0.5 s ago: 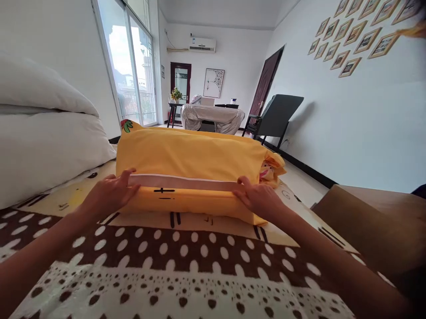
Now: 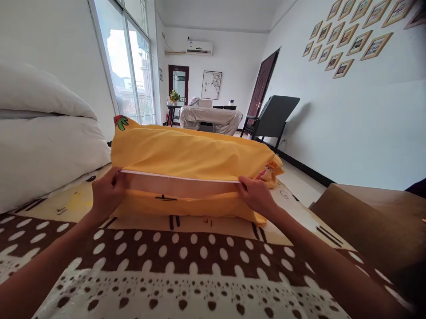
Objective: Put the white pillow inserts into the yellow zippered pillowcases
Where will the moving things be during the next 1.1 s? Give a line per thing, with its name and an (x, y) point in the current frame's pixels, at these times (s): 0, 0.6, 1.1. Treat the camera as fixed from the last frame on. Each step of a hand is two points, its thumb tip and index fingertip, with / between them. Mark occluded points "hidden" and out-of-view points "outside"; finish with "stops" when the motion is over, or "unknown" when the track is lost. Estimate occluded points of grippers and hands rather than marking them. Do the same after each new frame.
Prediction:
left hand: (123, 175)/(125, 177) (124, 207)/(131, 209) (144, 190)/(150, 192)
right hand: (237, 185)/(241, 190) (244, 204)/(242, 208) (251, 221)/(248, 227)

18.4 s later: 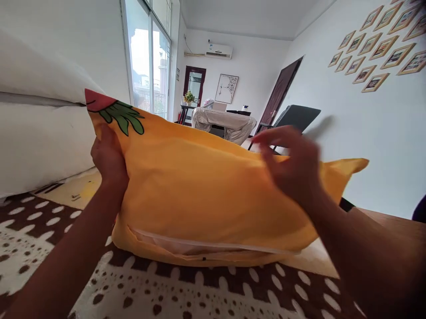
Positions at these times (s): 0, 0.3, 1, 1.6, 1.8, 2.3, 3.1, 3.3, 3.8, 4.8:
pillow in yellow zippered pillowcase: (201, 195) (220, 203) (193, 200) (196, 201) (196, 199) (197, 200) (199, 201) (198, 202) (206, 204) (201, 197)
right hand: (269, 150)/(260, 146) (140, 158)/(138, 160) (148, 153)/(145, 157) (143, 175)/(149, 185) (144, 176)/(150, 187) (142, 180)/(150, 184) (147, 196)/(158, 203) (142, 202)/(154, 208) (143, 199)/(152, 203) (142, 158)/(152, 165)

